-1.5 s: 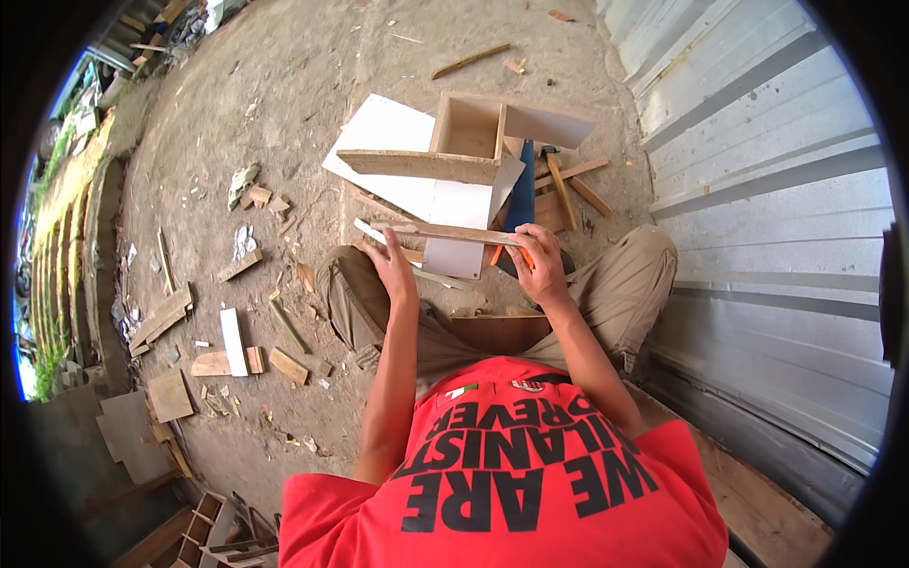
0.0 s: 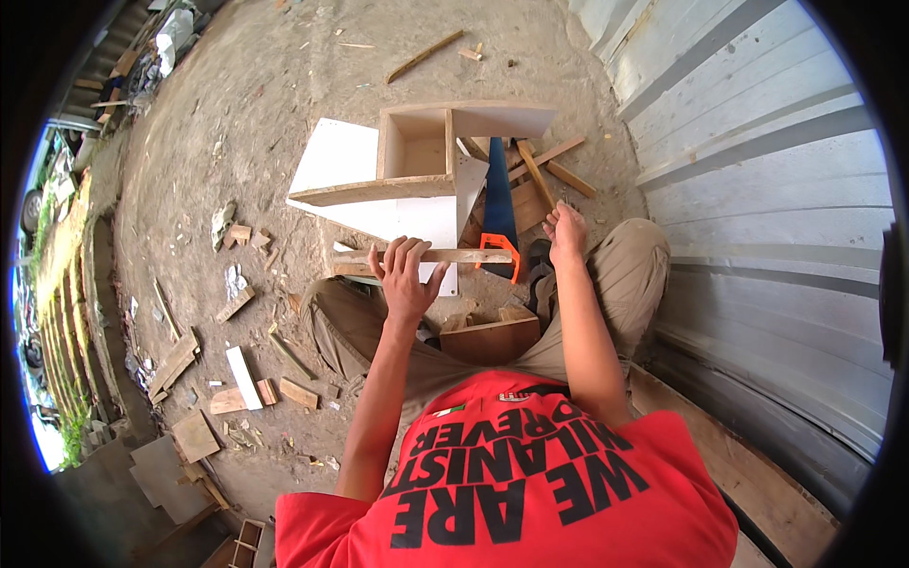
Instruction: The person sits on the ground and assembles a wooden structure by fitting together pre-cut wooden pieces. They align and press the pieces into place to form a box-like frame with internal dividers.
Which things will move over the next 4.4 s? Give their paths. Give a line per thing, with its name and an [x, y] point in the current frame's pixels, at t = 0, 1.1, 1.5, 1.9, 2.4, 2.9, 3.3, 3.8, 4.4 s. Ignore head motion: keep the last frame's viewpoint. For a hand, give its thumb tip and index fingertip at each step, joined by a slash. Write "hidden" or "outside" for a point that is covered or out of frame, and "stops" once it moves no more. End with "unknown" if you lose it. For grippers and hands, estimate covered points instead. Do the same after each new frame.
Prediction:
brown plywood offcut: [527, 206] [523, 206] [555, 195] [558, 205] stops
left hand: [442, 262]/[426, 244] [436, 278]/[413, 256] [440, 270]/[418, 249] [442, 266]/[422, 247] [430, 284]/[410, 266] [431, 266]/[414, 239] [429, 277]/[412, 255] [433, 279]/[413, 260] [431, 282]/[409, 264]
right hand: [557, 201]/[557, 202] [515, 208]/[523, 225] [550, 206]/[561, 219] [493, 181]/[497, 182] [504, 164]/[515, 168] [509, 140]/[507, 147] [502, 148]/[509, 155] [486, 139]/[500, 151] [512, 161]/[530, 161]

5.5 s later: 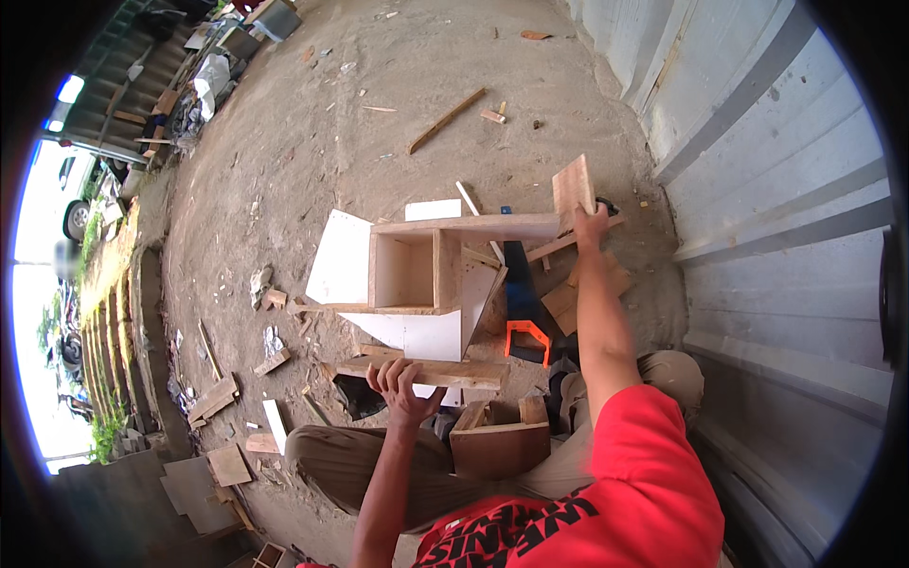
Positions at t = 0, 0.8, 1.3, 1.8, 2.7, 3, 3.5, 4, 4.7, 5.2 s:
long wooden plank: [423, 373] [430, 360] [429, 355] [424, 356] [429, 346] [432, 352] [430, 361] [430, 359] [425, 363] [433, 351]
square wooden board with nail: [574, 192] [376, 467] [420, 394] [435, 392] [456, 354] [446, 370] [425, 329] [431, 318] [419, 325] [415, 328]
left hand: [441, 380]/[416, 364] [463, 367]/[433, 350] [473, 364]/[442, 332] [467, 362]/[444, 338] [470, 354]/[452, 333] [470, 362]/[452, 340] [472, 372]/[450, 348] [471, 371]/[450, 350] [476, 374]/[443, 341] [465, 328]/[422, 290]
right hand: [577, 202]/[595, 204] [486, 353]/[498, 312] [474, 333]/[451, 326] [471, 337]/[464, 255] [470, 273]/[480, 269] [478, 281]/[499, 265] [452, 243]/[475, 233] [451, 238]/[476, 227] [438, 238]/[457, 233] [432, 237]/[453, 231]

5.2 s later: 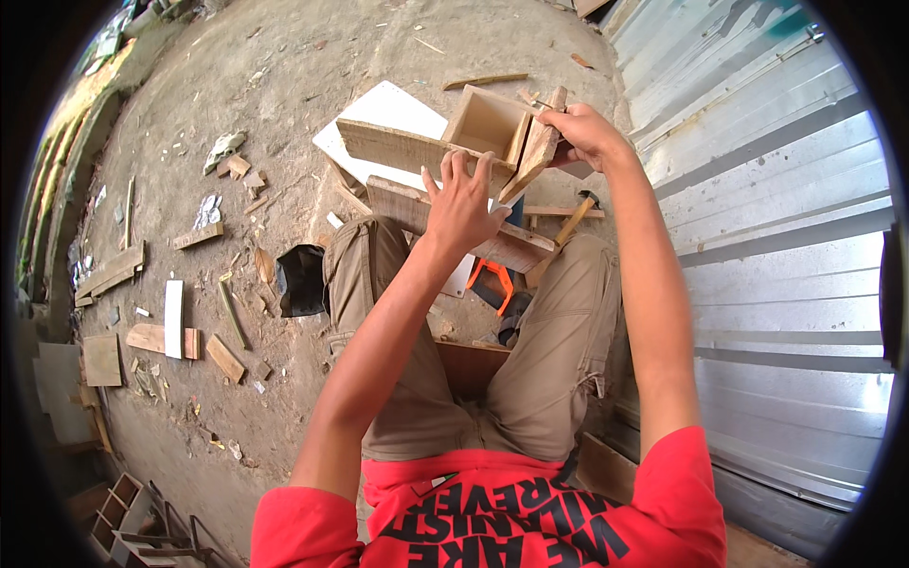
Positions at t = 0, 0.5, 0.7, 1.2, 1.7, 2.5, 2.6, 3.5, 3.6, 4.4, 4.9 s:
long wooden plank: [460, 224] [463, 220] [461, 223] [457, 229] [454, 232] [440, 253] stops
square wooden board with nail: [534, 149] [537, 148] [534, 146] [533, 145] [556, 167] [521, 172] [509, 172] [508, 162] [510, 164] [509, 170] [507, 171]
left hand: [505, 211]/[485, 158] [505, 204]/[495, 151] [504, 204]/[497, 152] [497, 217]/[491, 174] [493, 218]/[480, 175] [461, 251]/[460, 239] [457, 255]/[458, 241] [457, 254]/[458, 245] [462, 252]/[461, 243] [468, 253]/[467, 243] [472, 252]/[467, 242]
right hand: [536, 113]/[537, 126] [543, 115]/[543, 129] [538, 112]/[539, 125] [536, 103]/[542, 118] [578, 154]/[574, 149] [497, 220]/[530, 181] [482, 223]/[517, 181] [480, 205]/[515, 172] [481, 208]/[517, 175] [519, 183]/[512, 178] [510, 161]/[513, 167]

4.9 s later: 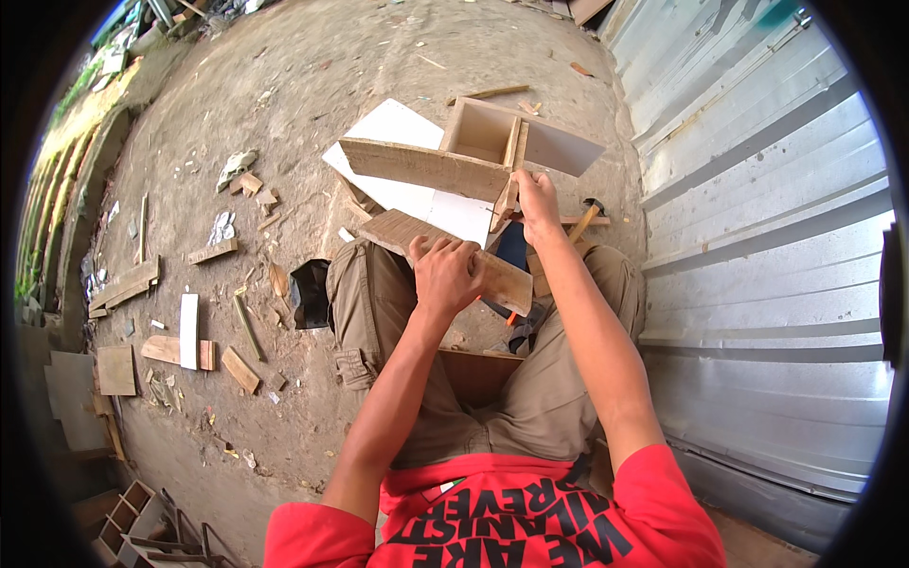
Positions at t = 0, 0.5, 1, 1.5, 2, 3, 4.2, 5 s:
long wooden plank: [447, 260] [457, 254] [458, 252] [457, 252] [459, 257] [457, 248] [459, 241] [416, 218]
square wooden board with nail: [510, 182] [508, 185] [511, 183] [511, 179] [531, 188] [584, 207] [562, 221] [523, 237]
left hand: [477, 261]/[473, 251] [485, 247]/[477, 247] [485, 249]/[476, 251] [485, 252]/[476, 253] [489, 247]/[479, 251] [512, 261]/[490, 227] [521, 261]/[480, 244] [451, 236]/[423, 215]
right hand: [512, 172]/[516, 178] [518, 166]/[518, 178] [521, 167]/[526, 178] [521, 163]/[525, 176] [562, 188]/[558, 197] [634, 210]/[628, 216] [581, 194]/[589, 210] [541, 242]/[544, 250]

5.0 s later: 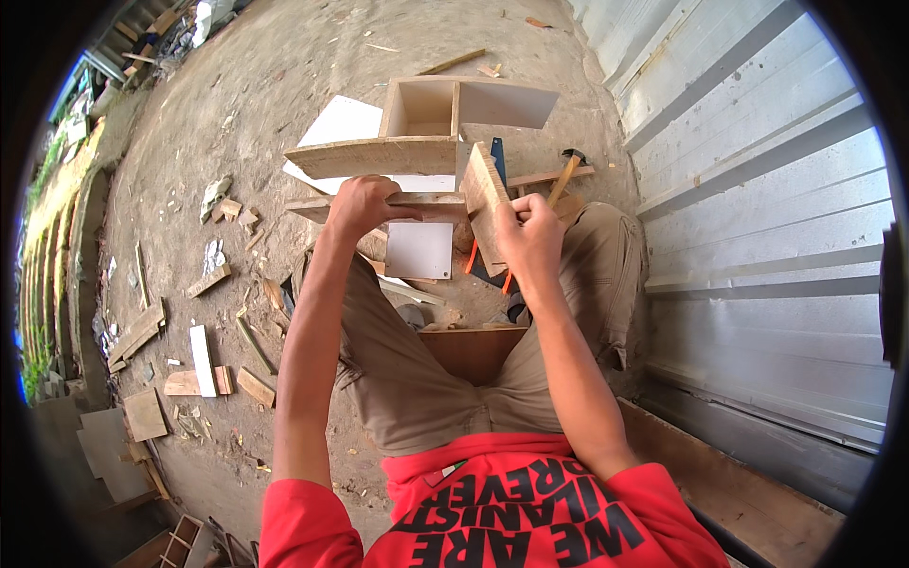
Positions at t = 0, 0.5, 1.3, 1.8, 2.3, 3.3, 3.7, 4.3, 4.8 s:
long wooden plank: [378, 207] [366, 206] [363, 223] [364, 222] [366, 222] [363, 230] stops
square wooden board with nail: [486, 204] [459, 190] [458, 193] [458, 192] [463, 188] [458, 189] [455, 190] [451, 200] [463, 200]
left hand: [416, 217]/[385, 202] [426, 214]/[423, 191] [429, 228]/[432, 210] [433, 234]/[438, 220] [437, 232]/[440, 218] [428, 238]/[434, 225] [427, 245]/[431, 233] [432, 238]/[432, 223] [427, 235]/[428, 220]
right hand: [504, 205]/[512, 214] [456, 209]/[468, 214] [462, 214]/[471, 215] [461, 221]/[470, 220] [467, 214]/[475, 213] [460, 215]/[468, 215] [463, 220]/[471, 217] [438, 251]/[464, 209] [446, 247]/[466, 215]

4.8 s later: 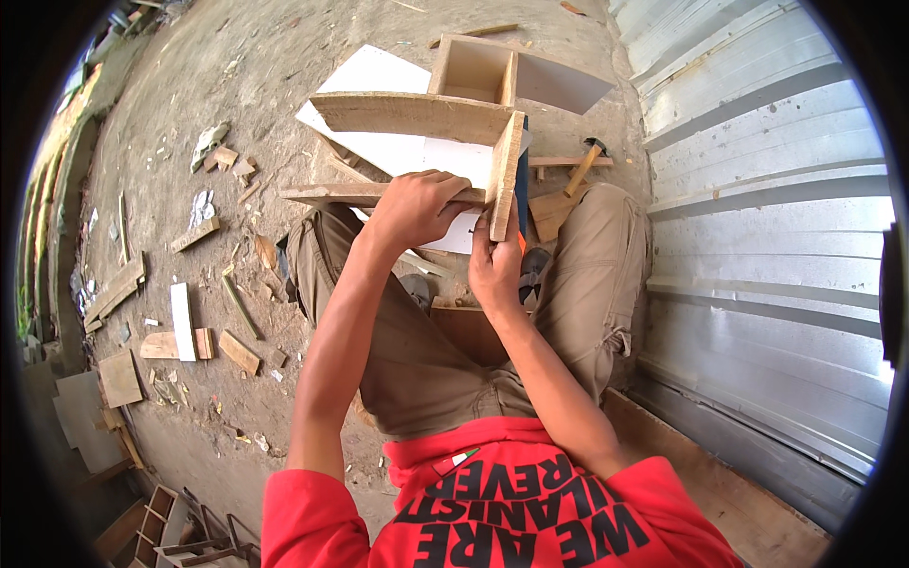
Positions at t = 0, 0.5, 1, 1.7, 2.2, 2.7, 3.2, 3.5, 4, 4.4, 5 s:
square wooden board with nail: [504, 175] [504, 172] [502, 175] [500, 175] [497, 174] [484, 172] [484, 172] [493, 175] [502, 174] stops
right hand: [480, 221]/[504, 190] [488, 219]/[509, 185] [481, 230]/[504, 190] [477, 233]/[504, 188] [471, 230]/[503, 189] [461, 233]/[502, 189] [465, 232]/[502, 189] [474, 230]/[502, 188] [487, 225]/[503, 191] stops

